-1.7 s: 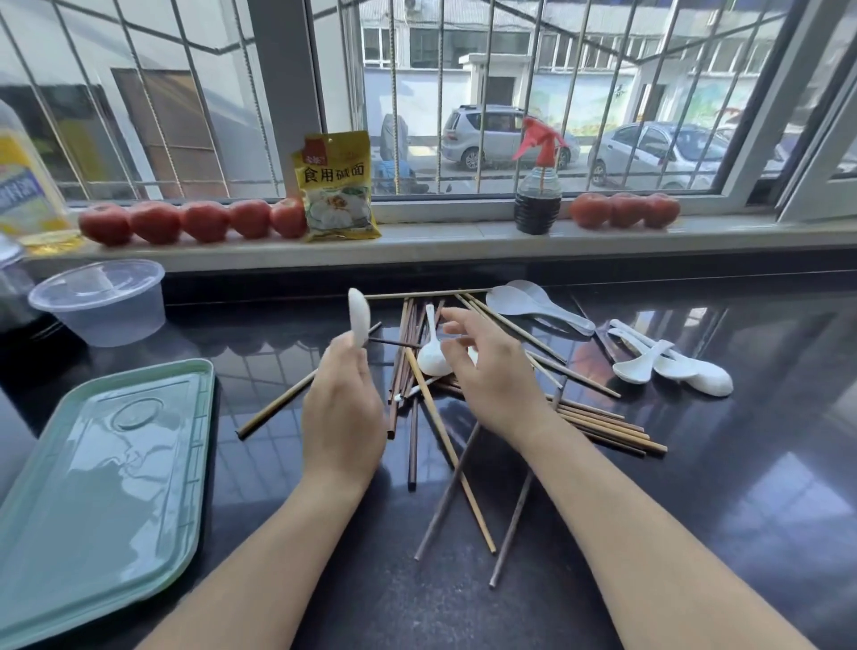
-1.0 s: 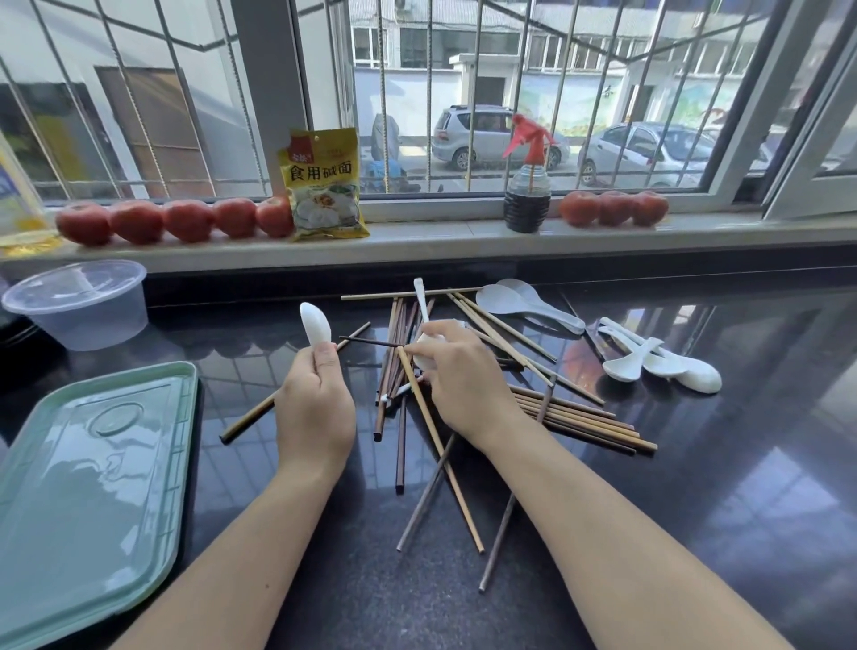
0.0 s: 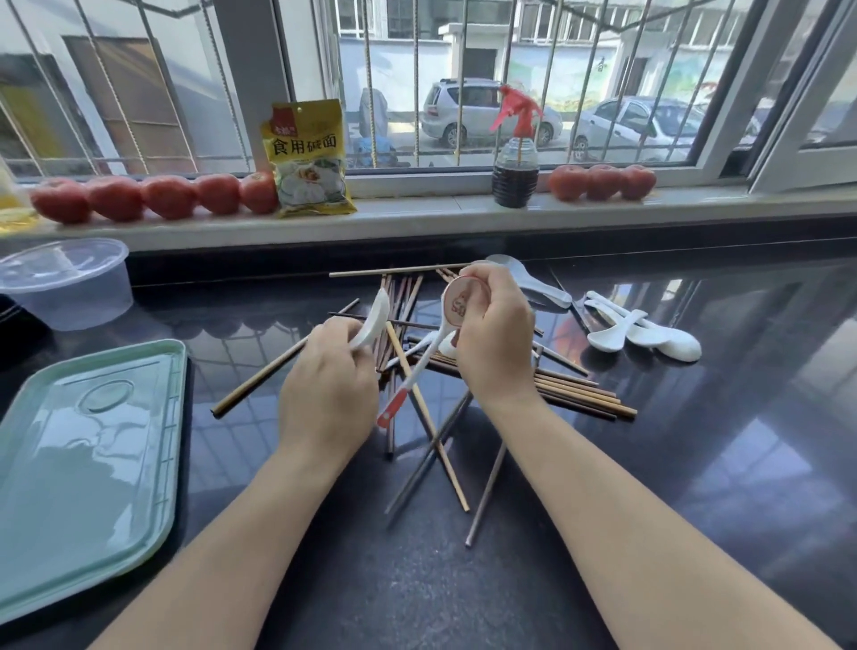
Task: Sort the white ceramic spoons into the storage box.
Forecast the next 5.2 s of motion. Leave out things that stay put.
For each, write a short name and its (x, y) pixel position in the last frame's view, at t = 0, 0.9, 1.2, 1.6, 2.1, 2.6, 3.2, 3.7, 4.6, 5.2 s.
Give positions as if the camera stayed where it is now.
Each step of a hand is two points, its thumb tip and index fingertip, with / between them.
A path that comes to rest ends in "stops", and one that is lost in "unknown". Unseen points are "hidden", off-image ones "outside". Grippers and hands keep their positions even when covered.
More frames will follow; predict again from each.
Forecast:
white ceramic soup spoon: (371, 326) (331, 358) (282, 400) stops
red-rimmed ceramic spoon with orange handle tip: (435, 342) (440, 354) (426, 328) (420, 318) (401, 310) (351, 285) (363, 302) (359, 302) (307, 303) hidden
long-handled white ceramic spoon: (663, 338) (663, 338) (663, 338) (657, 332) (682, 295) (472, 274) (393, 314) (391, 313) (337, 297) hidden
black chopstick: (573, 306) (573, 306) (573, 306) (573, 306) (573, 306) hidden hidden (573, 308) (479, 216) outside
left hand: (355, 340)/(370, 341) (301, 376)/(314, 363) (421, 351)/(419, 352) (409, 347)/(409, 366) (394, 340)/(402, 368) (357, 324)/(363, 344) (369, 337)/(368, 358) (367, 335)/(372, 357) (332, 337)/(347, 353) unknown
right hand: (481, 283)/(465, 275) (476, 290)/(457, 286) (448, 276)/(431, 277) (666, 362)/(676, 342) (698, 324)/(722, 297) (514, 267)/(513, 256) (571, 305)/(568, 313) (591, 316)/(574, 310) (508, 287)/(503, 297) outside

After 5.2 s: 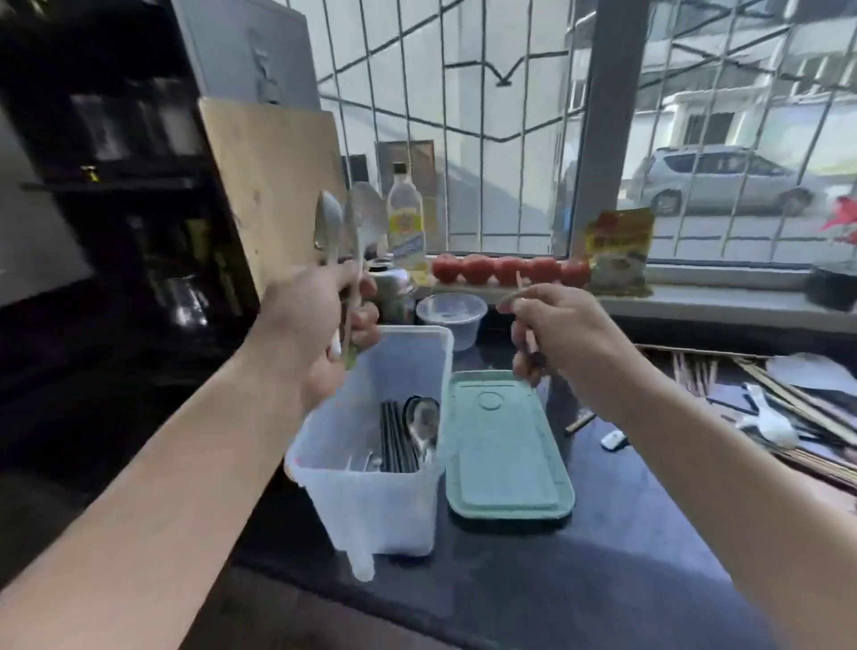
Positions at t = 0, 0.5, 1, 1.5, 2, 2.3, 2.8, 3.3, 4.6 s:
red-rimmed ceramic spoon with orange handle tip: (363, 235) (262, 332) (332, 301) (275, 316) (298, 316) (267, 314) (298, 323) (355, 343) (412, 432)
long-handled white ceramic spoon: (329, 241) (219, 342) (284, 328) (310, 327) (331, 326) (407, 425) (401, 428) hidden hidden
ceramic spoon with green handle tip: (354, 306) (248, 381) (324, 352) (391, 360) hidden hidden hidden hidden hidden
black chopstick: (528, 328) (372, 438) hidden hidden hidden hidden hidden hidden hidden
left hand: (361, 270)/(367, 268) (254, 360)/(261, 359) (319, 344)/(338, 340) (281, 349)/(295, 355) (325, 341)/(330, 340) (290, 345)/(300, 344) (298, 351)/(318, 356) (357, 331)/(392, 351) (339, 399)/(343, 391)
right hand: (518, 313)/(497, 314) (391, 443)/(397, 449) (334, 291)/(332, 307) (389, 304)/(384, 315) (338, 286)/(341, 297) (392, 380)/(400, 375) (389, 374)/(406, 359) (343, 277)/(338, 288) (397, 401)/(401, 393)

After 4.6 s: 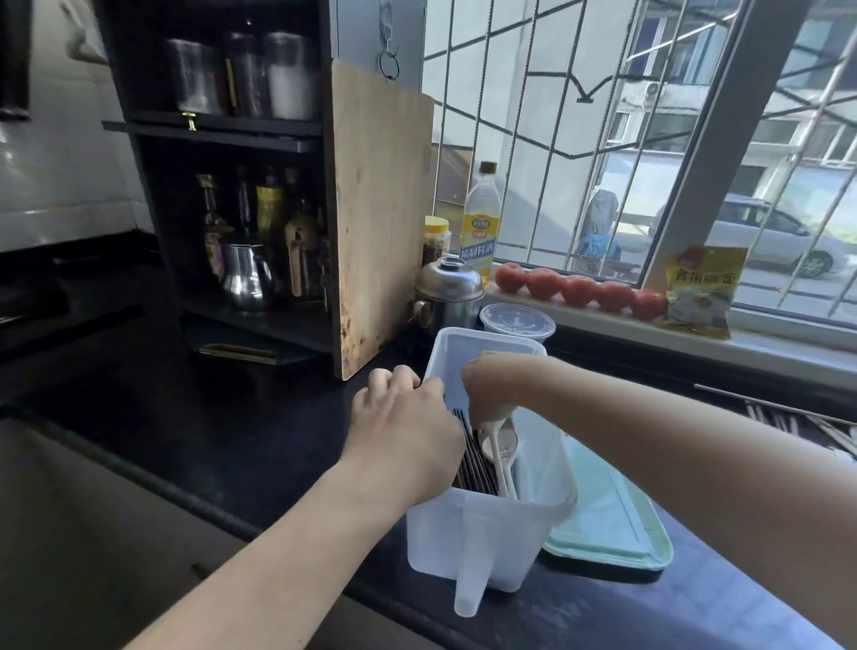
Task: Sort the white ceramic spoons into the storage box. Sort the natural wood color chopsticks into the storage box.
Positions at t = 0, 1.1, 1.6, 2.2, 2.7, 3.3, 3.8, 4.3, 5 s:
bunch of natural wood chopsticks: hidden outside outside outside outside outside (839, 539) (692, 421) (729, 411)
left hand: (445, 404)/(440, 393) (756, 497)/(801, 515) (790, 530)/(768, 524) (761, 516)/(752, 510) (758, 519)/(758, 509) (780, 459)/(822, 487) outside (693, 425)/(709, 424) (737, 462)/(756, 465)
right hand: (482, 412)/(492, 405) (762, 486)/(744, 493) outside outside outside outside (850, 519)/(808, 477) (805, 483)/(757, 490) outside

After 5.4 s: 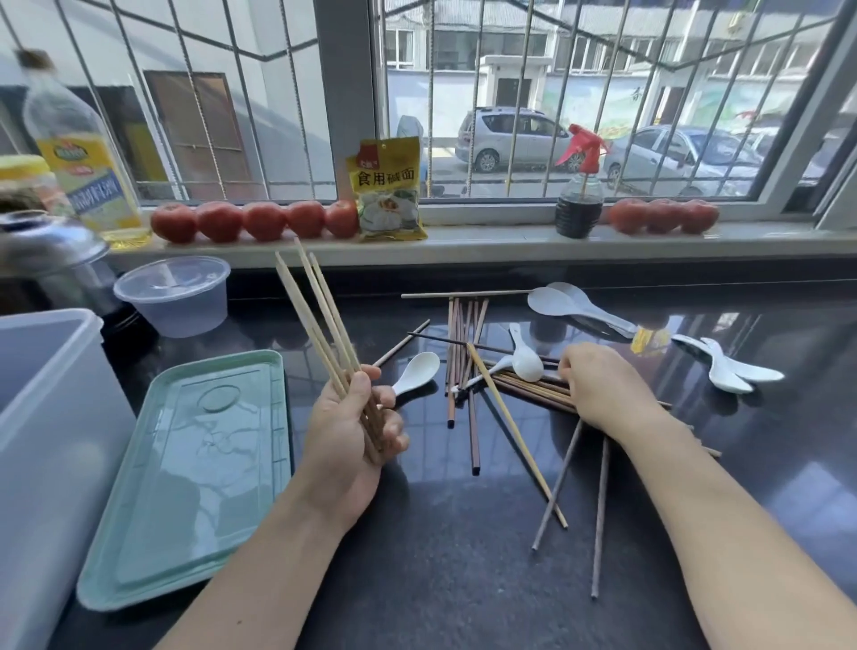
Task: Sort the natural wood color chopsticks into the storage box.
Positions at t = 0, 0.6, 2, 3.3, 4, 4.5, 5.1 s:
bunch of natural wood chopsticks: (335, 351) (405, 387) (401, 372) (440, 329) (356, 340) (332, 364) (362, 357)
natural wood chopstick: hidden hidden (561, 328) (453, 302) hidden hidden hidden
natural wood chopstick: (466, 293) (466, 293) (466, 293) (466, 293) (466, 293) (462, 292) (440, 335)
left hand: (363, 373)/(380, 372) (416, 409)/(437, 406) (417, 403)/(442, 394) (451, 399)/(474, 396) (381, 362)/(389, 341) (345, 365)/(354, 354) (377, 363)/(391, 368)
right hand: (577, 377)/(570, 381) (581, 375)/(560, 375) (556, 318)/(551, 313) (421, 369)/(407, 358) (452, 354)/(437, 344) (487, 298)/(474, 293) (447, 286)/(443, 295)

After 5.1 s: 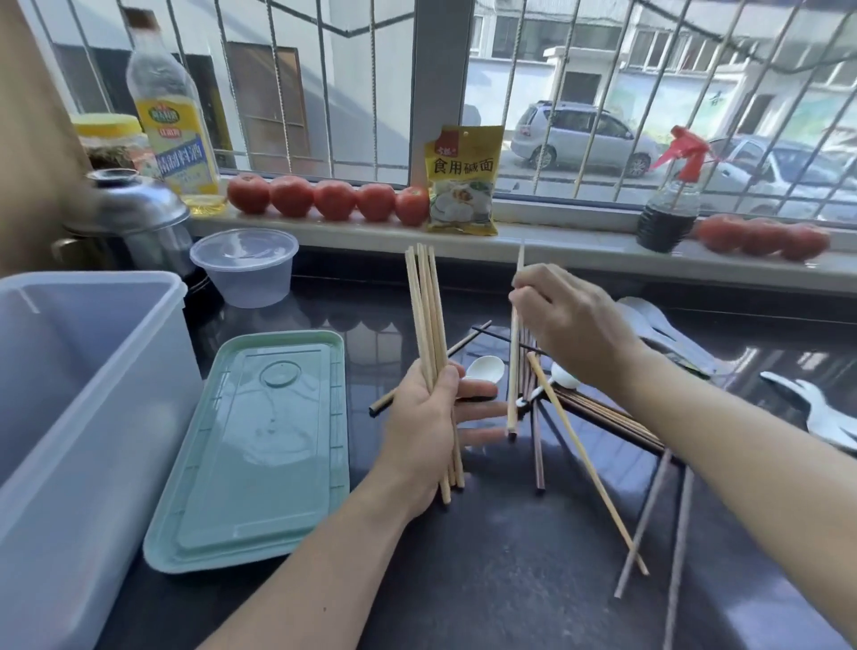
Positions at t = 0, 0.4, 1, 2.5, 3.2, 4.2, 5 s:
bunch of natural wood chopsticks: (434, 355) (491, 378) outside outside outside outside outside
left hand: (449, 363)/(462, 370) (514, 400)/(535, 411) outside outside outside outside outside
right hand: (529, 291)/(524, 299) (569, 354)/(536, 338) outside outside (31, 402)/(9, 453) outside/(19, 449) (40, 380)/(25, 405)

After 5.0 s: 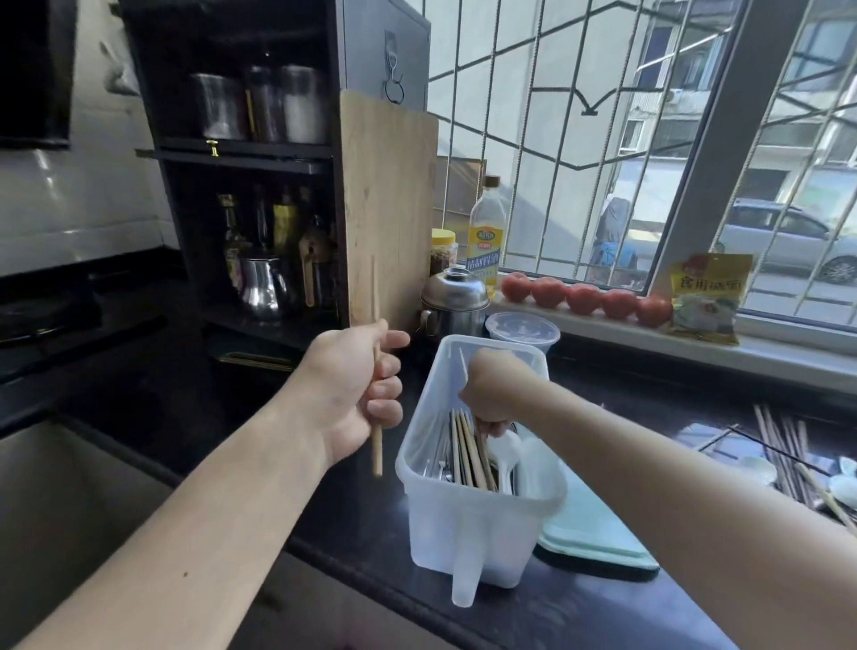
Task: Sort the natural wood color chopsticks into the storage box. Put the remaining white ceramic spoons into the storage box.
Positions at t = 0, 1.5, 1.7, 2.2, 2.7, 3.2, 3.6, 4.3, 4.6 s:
white ceramic soup spoon: (753, 472) (753, 472) (753, 472) (753, 472) (753, 472) (755, 479) (756, 437) (846, 488) (809, 471)
bunch of natural wood chopsticks: (376, 365) hidden (534, 459) hidden hidden hidden hidden hidden hidden
short white ceramic soup spoon: (844, 485) (844, 485) (844, 485) (844, 485) outside outside outside outside (826, 468)
left hand: (386, 335)/(409, 342) (629, 419)/(681, 417) (753, 517)/(805, 529) (735, 519)/(732, 501) (735, 493)/(727, 469) (712, 474)/(731, 480) (755, 453)/(763, 467) (846, 497)/outside (802, 486)/(822, 515)
right hand: (478, 401)/(483, 414) (655, 408)/(657, 440) (846, 530)/outside outside (852, 500)/(815, 466) outside outside outside outside

